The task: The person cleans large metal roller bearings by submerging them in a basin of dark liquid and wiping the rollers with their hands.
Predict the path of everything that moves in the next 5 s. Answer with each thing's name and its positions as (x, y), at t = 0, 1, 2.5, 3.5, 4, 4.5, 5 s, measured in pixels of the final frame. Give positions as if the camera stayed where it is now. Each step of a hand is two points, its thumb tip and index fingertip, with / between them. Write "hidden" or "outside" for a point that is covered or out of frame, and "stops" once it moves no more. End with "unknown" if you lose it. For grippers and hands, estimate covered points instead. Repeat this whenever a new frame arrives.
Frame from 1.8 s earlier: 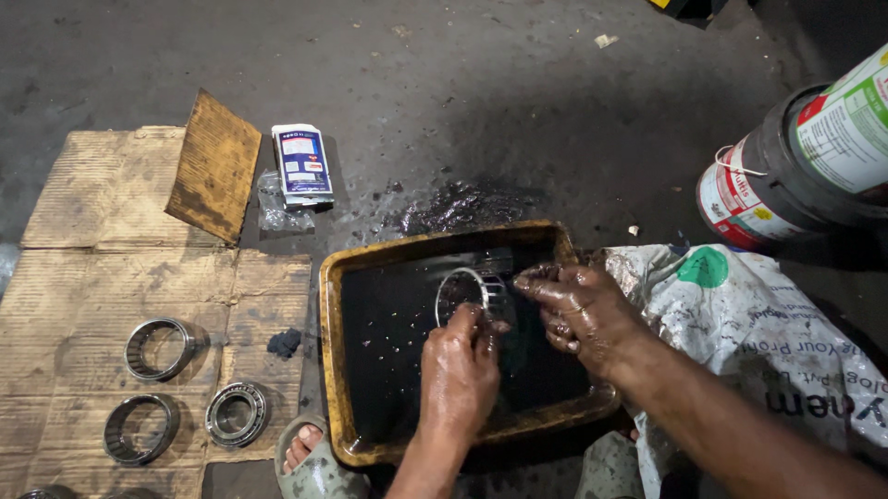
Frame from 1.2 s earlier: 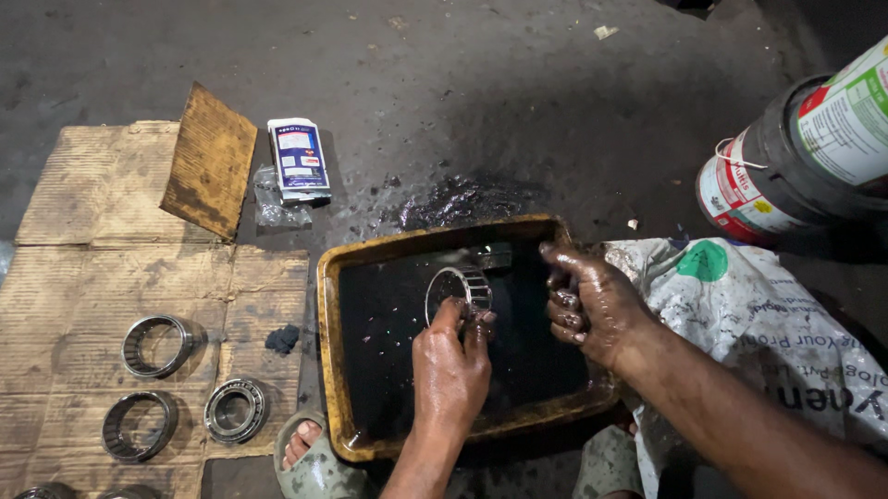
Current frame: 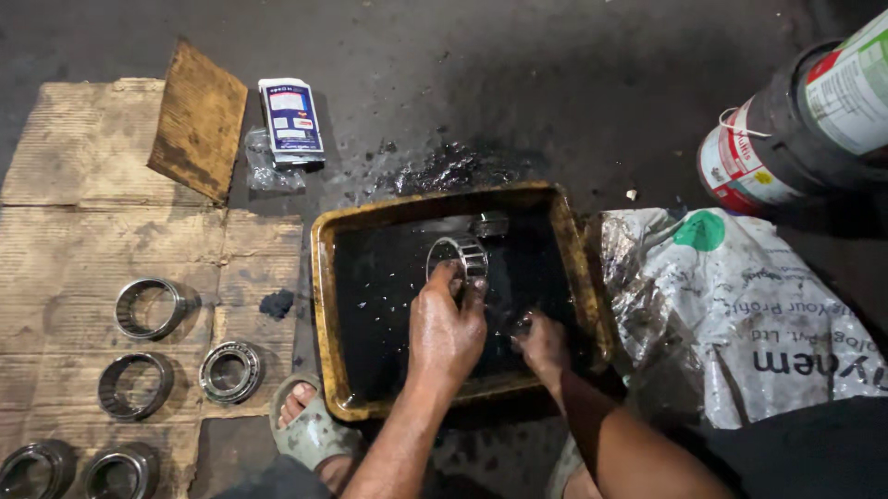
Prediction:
metal roller bearing cage: (457, 263) (483, 265) (481, 251) (486, 257) (478, 252) (426, 243) (459, 257)
dark oil-soaked rag: (519, 330) (546, 201) (544, 242) (522, 231) (518, 232) (512, 258) (495, 258)
left hand: (478, 278)/(469, 266) (499, 294)/(482, 261) (492, 286)/(496, 268) (482, 289)/(490, 280) (478, 278)/(486, 266) (460, 262)/(443, 250) (490, 278)/(473, 255)
right hand: (516, 323)/(518, 311) (551, 221)/(528, 199) (527, 226)/(520, 230) (511, 257)/(527, 207) (526, 257)/(503, 232) (526, 263)/(513, 237) (514, 255)/(513, 247)

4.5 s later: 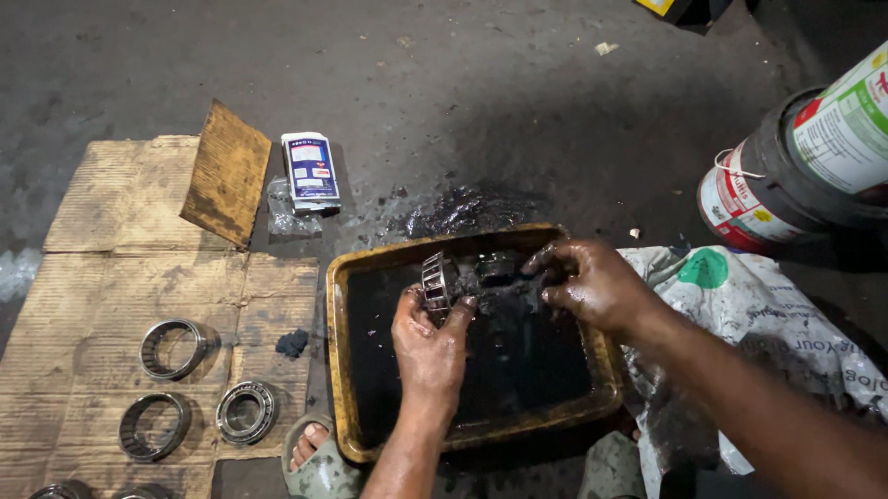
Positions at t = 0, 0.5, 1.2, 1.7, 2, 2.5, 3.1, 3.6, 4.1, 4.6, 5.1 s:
metal roller bearing cage: (438, 283) (471, 296) (493, 293) (484, 300) (489, 304) (500, 307) (491, 296) (498, 296) (494, 300) (503, 315) (505, 317)
dark oil-soaked rag: (522, 295) (505, 296) (516, 267) (525, 282) (528, 279) (538, 265) (526, 283) (520, 282) (527, 299) (523, 304) (510, 313)
left hand: (471, 300)/(455, 289) (500, 317)/(483, 294) (491, 308)/(495, 309) (496, 332)/(499, 321) (496, 336)/(505, 323) (508, 351)/(517, 326) (511, 324)/(511, 312) (511, 328)/(520, 310) (505, 359)/(511, 322) (513, 375)/(526, 343) (511, 376)/(523, 350)
right hand: (535, 300)/(522, 275) (523, 293)/(522, 285) (517, 287)/(510, 264) (513, 296)/(508, 278) (510, 291)/(515, 273) (518, 269)/(529, 250) (520, 294)/(525, 264) (527, 300)/(521, 280) (554, 312)/(532, 276) (543, 291)/(529, 277) (529, 307)/(522, 281)

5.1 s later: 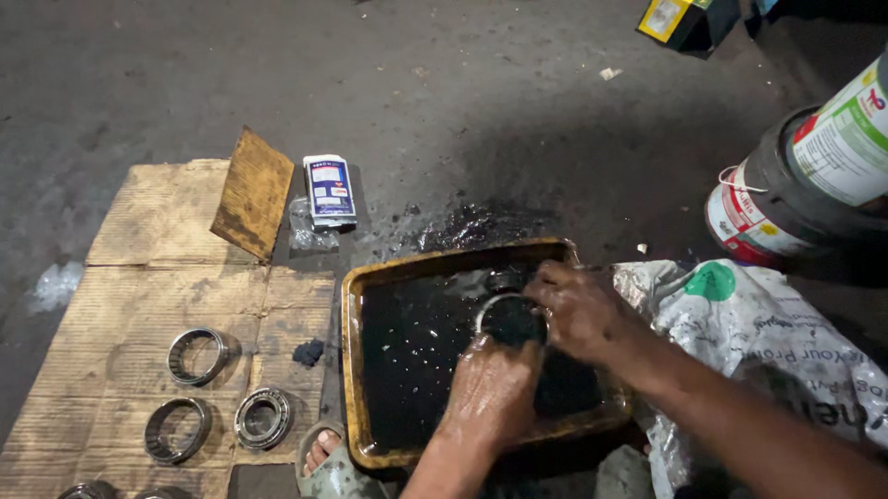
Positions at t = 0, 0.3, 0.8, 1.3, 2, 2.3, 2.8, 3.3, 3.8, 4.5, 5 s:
metal roller bearing cage: (509, 323) (507, 319) (527, 330) (484, 292) (478, 297) (476, 300) (510, 286) (528, 291) (518, 291) (500, 276) (507, 271)
dark oil-soaked rag: (515, 320) (525, 317) (554, 292) (570, 317) (530, 375) (536, 377) (576, 216) (578, 255) (554, 253) (546, 252) (554, 288)
left hand: (514, 381)/(526, 356) (512, 370)/(524, 353) (515, 388)/(530, 369) (500, 312)/(497, 298) (495, 315)/(487, 303) (494, 321)/(486, 304) (520, 310)/(506, 295) (535, 341)/(521, 303) (519, 324)/(530, 305) (505, 298)/(510, 296) (516, 306)/(524, 292)
right hand: (533, 315)/(526, 290) (557, 322)/(537, 299) (540, 311)/(549, 289) (555, 315)/(557, 313) (537, 385)/(528, 365) (528, 378)/(527, 370) (597, 234)/(567, 207) (579, 275)/(558, 251) (563, 271)/(544, 250) (543, 264)/(529, 252) (550, 255)/(534, 262)

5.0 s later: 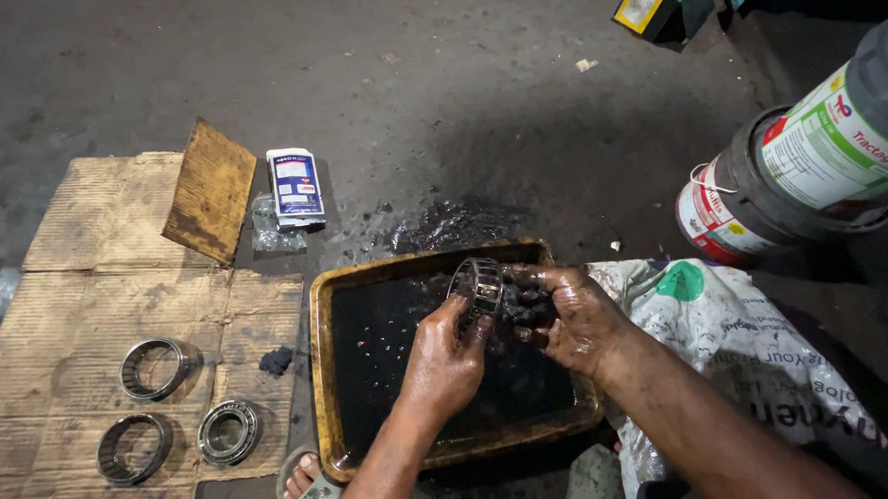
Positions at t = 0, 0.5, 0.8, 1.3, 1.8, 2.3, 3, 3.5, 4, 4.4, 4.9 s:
metal roller bearing cage: (476, 286) (478, 285) (469, 285) (469, 287) (471, 287) (455, 289) (445, 284) (472, 288) (457, 287) (480, 302) (473, 300)
dark oil-soaked rag: (524, 304) (526, 309) (515, 300) (523, 308) (515, 316) (509, 300) (499, 300) (510, 322) (500, 306) (519, 311) (517, 290)
left hand: (486, 323)/(494, 307) (489, 323)/(493, 290) (482, 325)/(490, 290) (483, 329)/(494, 313) (489, 330)/(499, 314) (464, 342)/(479, 329) (463, 337)/(476, 301) (480, 325)/(485, 301) (461, 330)/(469, 328) (497, 350)/(502, 337) (491, 344)/(496, 331)
right hand: (520, 269)/(504, 275) (516, 275)/(500, 278) (497, 308)/(492, 279) (515, 280)/(503, 282) (502, 288)/(497, 294) (500, 300)/(506, 311) (504, 297)/(499, 303) (494, 297)/(493, 307) (488, 322)/(493, 321) (514, 268)/(514, 279) (502, 304)/(509, 289)

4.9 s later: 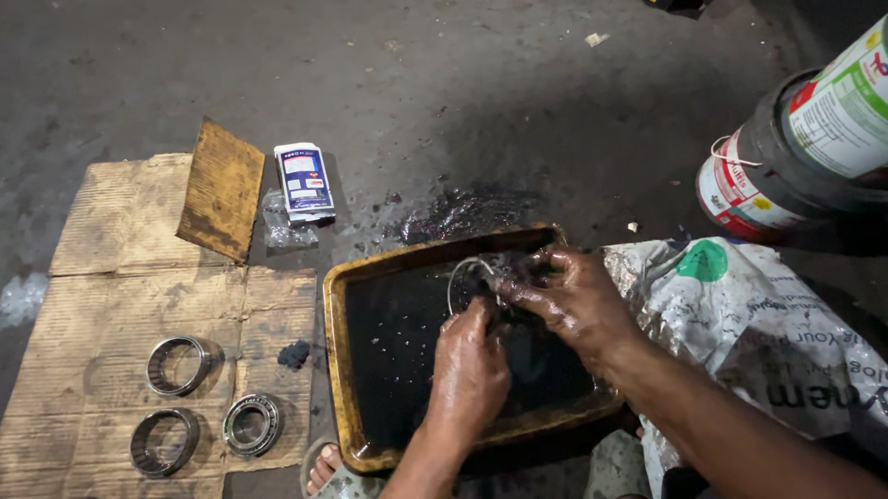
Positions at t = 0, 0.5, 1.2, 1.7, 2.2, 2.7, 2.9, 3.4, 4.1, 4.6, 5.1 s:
metal roller bearing cage: (476, 286) (475, 290) (481, 304) (484, 304) (462, 300) (493, 315) (472, 307) (486, 308) (489, 286) (478, 278) (484, 278)
dark oil-soaked rag: (520, 273) (526, 275) (526, 282) (532, 266) (528, 273) (499, 315) (511, 269) (498, 303) hidden hidden (560, 281)
left hand: (496, 329)/(501, 316) (493, 335)/(501, 316) (494, 361)/(506, 332) (497, 363)/(507, 330) (499, 354)/(491, 335) (506, 371)/(509, 362) (492, 370)/(494, 347) (490, 367)/(502, 346) (501, 313)/(508, 310) (496, 322)/(499, 309) (508, 317)/(498, 288)
right hand: (505, 289)/(512, 272) (511, 277)/(515, 283) (522, 257)/(523, 256) (509, 267)/(513, 245) (516, 287)/(512, 257) (513, 285)/(508, 273) (516, 309)/(518, 293) (519, 284)/(523, 276) (572, 346)/(571, 339) (526, 321)/(518, 327) (558, 273)/(548, 268)

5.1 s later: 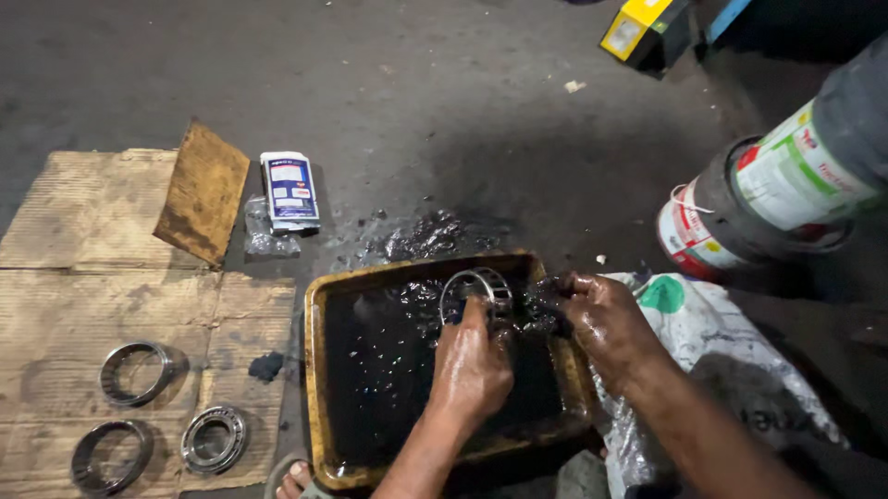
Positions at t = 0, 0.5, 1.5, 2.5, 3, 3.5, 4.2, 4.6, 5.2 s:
metal roller bearing cage: (475, 298) (468, 296) (495, 294) (490, 298) (482, 301) (463, 291) (465, 294) (462, 289) (461, 288)
dark oil-soaked rag: (547, 305) (517, 295) (533, 290) (531, 315) (530, 330) (537, 320) (541, 322) (550, 316) (546, 313)
left hand: (497, 337)/(487, 308) (484, 338)/(480, 286) (507, 328)/(490, 291) (506, 329)/(485, 289) (495, 351)/(481, 305) (481, 329)/(463, 289) (482, 329)/(468, 290) (477, 320)/(458, 282) (481, 314)/(461, 275)
right hand: (546, 297)/(535, 292) (513, 311)/(508, 293) (530, 298)/(515, 286) (530, 320)/(515, 304) (510, 316)/(504, 315) (527, 304)/(513, 301) (577, 306)/(559, 311) (541, 279)/(529, 283) (535, 264)/(528, 287)

